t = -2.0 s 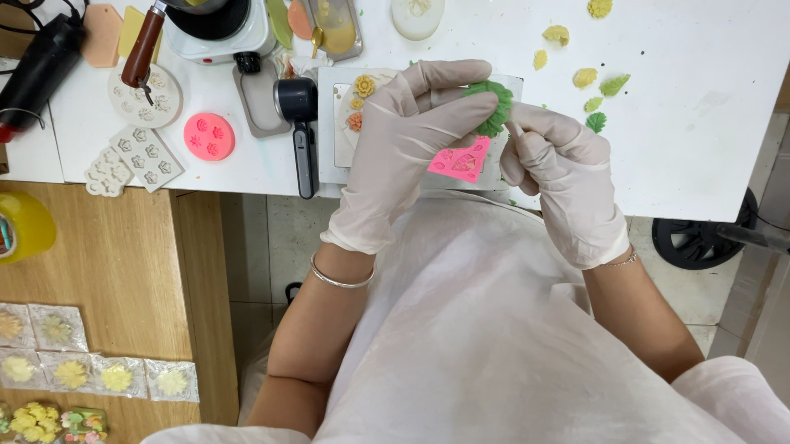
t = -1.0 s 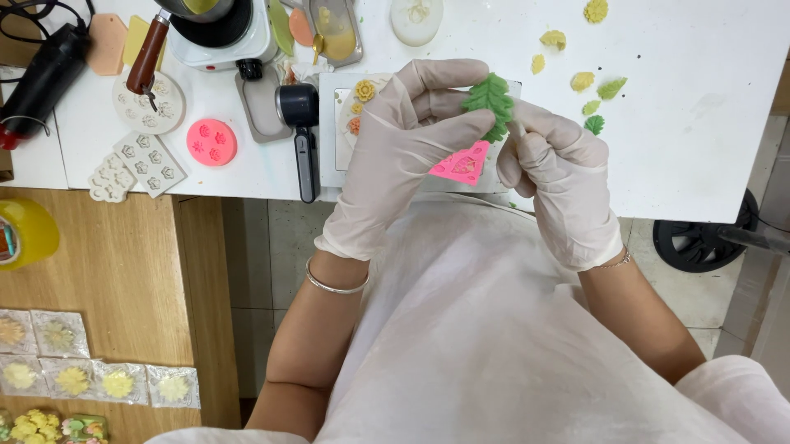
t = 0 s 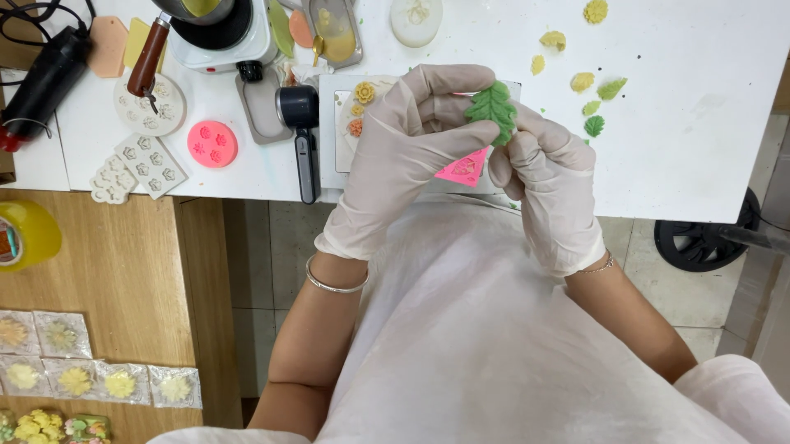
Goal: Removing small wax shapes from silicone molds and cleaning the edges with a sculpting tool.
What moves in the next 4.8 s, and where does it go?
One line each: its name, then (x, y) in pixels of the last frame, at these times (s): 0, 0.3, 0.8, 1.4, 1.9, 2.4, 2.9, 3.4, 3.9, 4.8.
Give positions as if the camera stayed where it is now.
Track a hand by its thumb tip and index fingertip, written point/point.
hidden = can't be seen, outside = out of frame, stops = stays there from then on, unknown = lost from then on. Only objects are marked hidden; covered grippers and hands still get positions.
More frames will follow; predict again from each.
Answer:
large green wax leaf: (494, 110) (490, 110) (489, 115) (490, 129) (495, 118) (495, 120) (505, 115) (499, 114) (496, 120) (481, 131)
left hand: (487, 131)/(482, 77) (483, 130)/(480, 76) (480, 138)/(486, 80) (474, 150)/(492, 95) (487, 142)/(486, 77) (483, 134)/(491, 94) (492, 135)/(495, 92) (489, 131)/(490, 92) (488, 141)/(488, 101) (477, 151)/(478, 111)
right hand: (517, 133)/(495, 104) (524, 134)/(497, 102) (524, 142)/(502, 116) (513, 151)/(496, 122) (518, 130)/(502, 95) (520, 140)/(502, 111) (532, 132)/(498, 101) (527, 126)/(494, 99) (527, 125)/(493, 103) (509, 133)/(486, 100)

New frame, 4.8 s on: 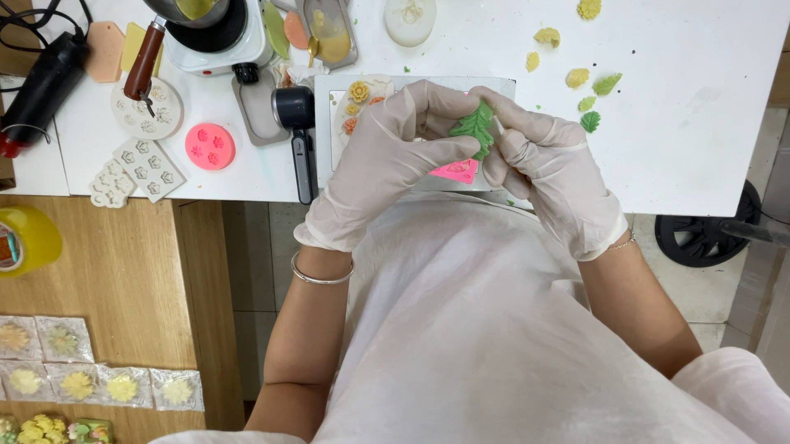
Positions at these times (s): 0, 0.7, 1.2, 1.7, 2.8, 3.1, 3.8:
large green wax leaf: (475, 128) (475, 134) (480, 126) (479, 123) (494, 113) (495, 114) (482, 123)
yellow-handled sculpting tool: (500, 128) (497, 130) (500, 121) (500, 120) (513, 113) (514, 115) (507, 125)
left hand: (472, 148)/(472, 108) (472, 154)/(474, 117) (477, 147)/(475, 108) (476, 143)/(477, 102) (491, 135)/(491, 89) (493, 135)/(495, 87) (477, 140)/(484, 93)
right hand: (504, 129)/(481, 97) (498, 134)/(474, 106) (500, 124)/(481, 96) (503, 122)/(482, 107) (515, 110)/(492, 97) (515, 110)/(492, 96) (515, 122)/(485, 105)

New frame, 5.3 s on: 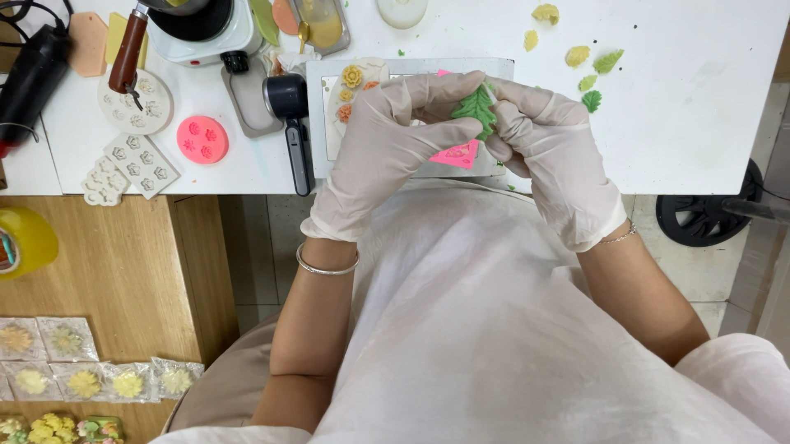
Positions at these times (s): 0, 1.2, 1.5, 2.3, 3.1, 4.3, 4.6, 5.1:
large green wax leaf: (476, 110) (463, 106) (452, 110) (450, 123) (450, 129) (451, 133) stops
yellow-handled sculpting tool: (496, 105) (501, 125) (498, 127) (490, 120) (492, 126) (490, 127) stops
left hand: (473, 130)/(476, 78) (450, 111)/(473, 74) (439, 101)/(470, 77) (446, 100)/(461, 98) (448, 103)/(466, 97) (457, 109)/(469, 102) stops
right hand: (497, 106)/(478, 86) (517, 108)/(477, 107) (510, 114)/(474, 97) (497, 126)/(476, 106) (499, 128)/(479, 111) (498, 127)/(480, 115) (498, 132)/(480, 119) (496, 134)/(480, 120)

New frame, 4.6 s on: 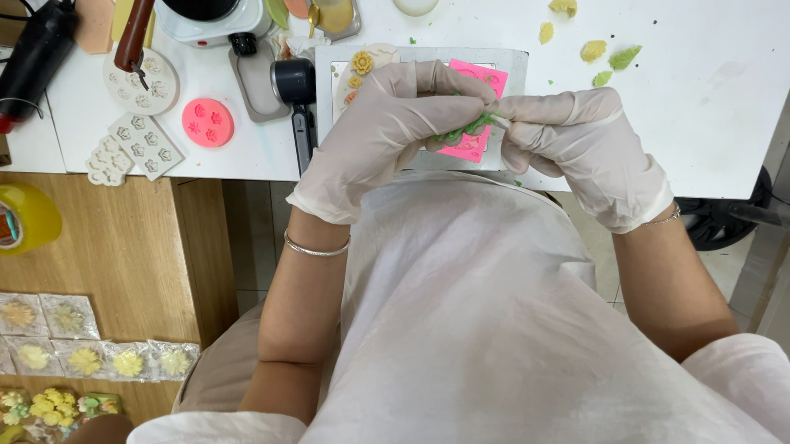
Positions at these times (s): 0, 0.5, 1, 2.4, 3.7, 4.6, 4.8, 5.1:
large green wax leaf: (464, 127) (462, 130) (475, 135) (501, 107) (447, 90) (469, 93) (480, 95) (487, 96)
yellow-handled sculpting tool: (502, 122) (500, 124) (516, 133) (520, 106) (502, 109) (528, 125) (521, 133) (514, 134)
left hand: (471, 103)/(484, 96) (473, 105)/(483, 98) (481, 113)/(495, 105) (492, 87)/(511, 73) (437, 90)/(444, 52) (466, 107)/(465, 60) (468, 104)/(472, 58) (468, 102)/(480, 65)
right hand: (513, 126)/(494, 112) (511, 128)/(494, 113) (533, 134)/(504, 119) (513, 113)/(518, 53) (492, 115)/(473, 114) (532, 78)/(494, 92) (540, 105)/(506, 98) (529, 116)/(502, 111)

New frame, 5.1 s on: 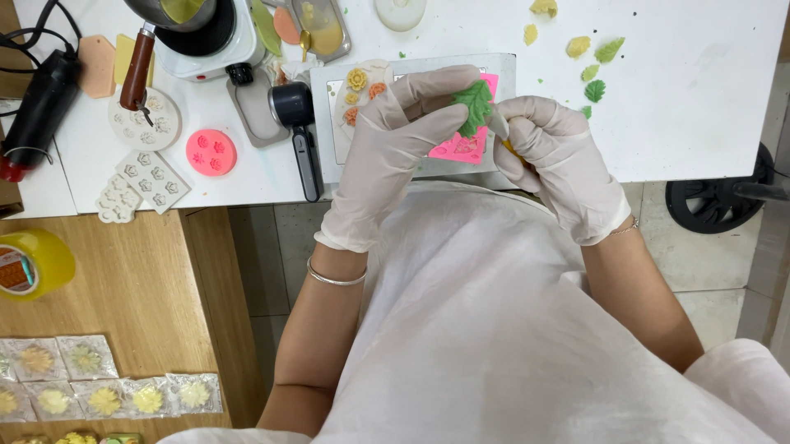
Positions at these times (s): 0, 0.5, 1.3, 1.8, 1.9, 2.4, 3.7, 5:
yellow-handled sculpting tool: (505, 139) (506, 142) (510, 139) (512, 133) (512, 132) (512, 134) (513, 133) (522, 122)
left hand: (457, 113)/(465, 77) (461, 118)/(470, 85) (464, 114)/(471, 82) (466, 111)/(471, 78) (467, 112)/(472, 79) (467, 114)/(471, 81) (468, 111)/(470, 79) (466, 109)/(466, 55)
right hand: (517, 121)/(492, 118) (517, 122)/(494, 124) (518, 117)/(499, 124) (519, 113)/(502, 115) (519, 113)/(501, 115) (516, 115)/(502, 120) (524, 109)/(502, 119) (520, 87)/(499, 90)

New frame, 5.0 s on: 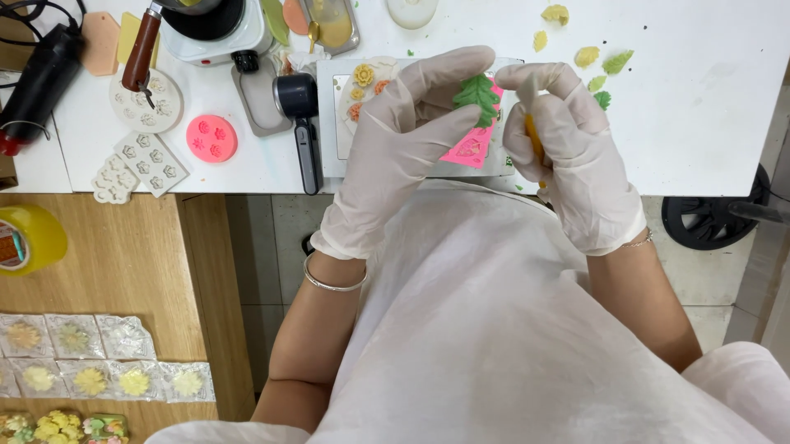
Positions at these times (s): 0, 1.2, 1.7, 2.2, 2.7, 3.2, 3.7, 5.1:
large green wax leaf: (478, 99) (491, 110) (490, 108) (491, 112) (480, 93) (487, 112) (483, 104) (490, 91)
yellow-handled sculpting tool: (532, 128) (515, 119) (513, 120) (516, 126) (530, 132) (514, 128) (510, 138) (513, 121)
left hand: (477, 113)/(480, 58) (484, 122)/(487, 83) (484, 126)/(485, 81) (486, 128)/(487, 86) (465, 97)/(464, 54) (475, 108)/(485, 74) (470, 103)/(479, 68) (472, 73)/(496, 60)
right hand: (533, 93)/(510, 95) (524, 120)/(497, 99) (517, 118)/(492, 95) (527, 112)/(493, 97) (561, 87)/(501, 90) (533, 123)/(495, 105) (528, 133)/(490, 116) (518, 122)/(510, 98)

